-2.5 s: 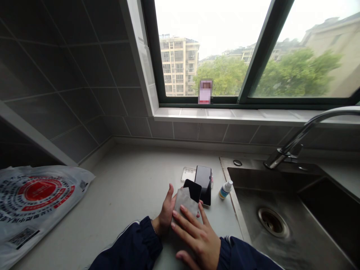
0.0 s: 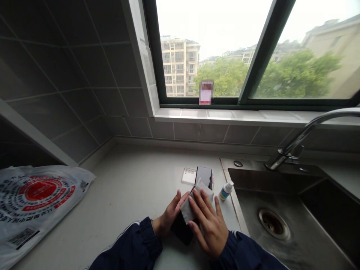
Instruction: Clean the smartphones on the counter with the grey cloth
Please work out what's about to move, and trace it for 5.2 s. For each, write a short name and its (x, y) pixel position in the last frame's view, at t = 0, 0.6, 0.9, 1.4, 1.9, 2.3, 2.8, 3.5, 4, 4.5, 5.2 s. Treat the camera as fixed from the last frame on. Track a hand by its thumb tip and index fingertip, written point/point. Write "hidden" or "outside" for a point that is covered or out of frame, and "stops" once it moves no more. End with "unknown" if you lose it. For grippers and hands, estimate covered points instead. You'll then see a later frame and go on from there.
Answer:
black-screened smartphone: (187, 215) (187, 208) (186, 204) (182, 203) (186, 209) (187, 208) (186, 205) (188, 215) (187, 211) (181, 200) (183, 201)
grey cloth: (196, 201) (184, 216) (186, 214) (191, 207) (195, 201) (187, 213) (192, 210) (195, 204) (193, 205) (187, 212) (182, 214)
left hand: (179, 189)/(197, 190) (173, 185)/(195, 188) (173, 183)/(194, 185) (171, 183)/(191, 181) (176, 185)/(194, 183) (176, 185)/(195, 185) (175, 184)/(194, 184) (179, 189)/(200, 190) (177, 187)/(196, 187) (169, 182)/(189, 180) (169, 183)/(189, 182)
right hand: (193, 220)/(190, 198) (178, 251)/(173, 220) (182, 247)/(174, 225) (193, 225)/(185, 208) (194, 219)/(190, 198) (181, 247)/(177, 216) (191, 230)/(182, 218) (191, 220)/(189, 197) (191, 222)/(187, 201) (185, 238)/(179, 220) (179, 245)/(172, 221)

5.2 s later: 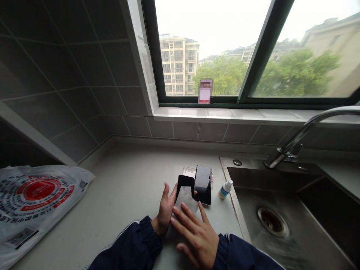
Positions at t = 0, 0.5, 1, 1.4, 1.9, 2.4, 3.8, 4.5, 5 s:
black-screened smartphone: (182, 200) (187, 208) (187, 212) (187, 215) (187, 215) (187, 214) (180, 197) (178, 198) (180, 200)
grey cloth: (182, 212) (191, 202) (193, 197) (193, 202) (193, 201) (192, 196) (186, 205) (184, 210) (177, 210)
left hand: (168, 182)/(188, 181) (174, 189)/(193, 186) unknown
right hand: (178, 243)/(171, 220) (186, 222)/(182, 201) (195, 209)/(191, 190) (195, 208)/(188, 194) (192, 209)/(187, 197) (197, 205)/(194, 187) (189, 224)/(181, 205) (185, 222)/(180, 215) (175, 228)/(170, 220)

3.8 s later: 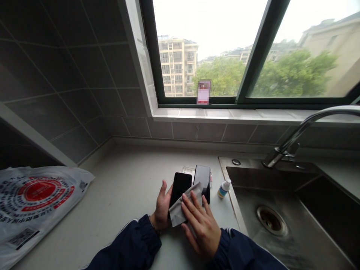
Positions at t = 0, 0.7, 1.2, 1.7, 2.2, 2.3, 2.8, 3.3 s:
black-screened smartphone: (179, 197) (178, 198) (180, 199) (176, 198) (178, 195) (178, 194) (176, 189) (178, 190)
grey cloth: (186, 205) (183, 210) (176, 210) (185, 204) (178, 201) (178, 201) (184, 198) (183, 191)
left hand: (167, 181)/(185, 178) (174, 183)/(187, 180) (175, 187)/(187, 185) (173, 187)/(183, 182) (173, 183)/(186, 180) (173, 183)/(184, 178) (174, 186)/(176, 177) (174, 185)/(178, 178)
right hand: (188, 223)/(181, 204) (184, 221)/(180, 215) (174, 227)/(169, 219) (184, 222)/(177, 216) (177, 217)/(170, 209) (178, 216)/(172, 207) (185, 208)/(176, 196) (186, 204)/(176, 188)

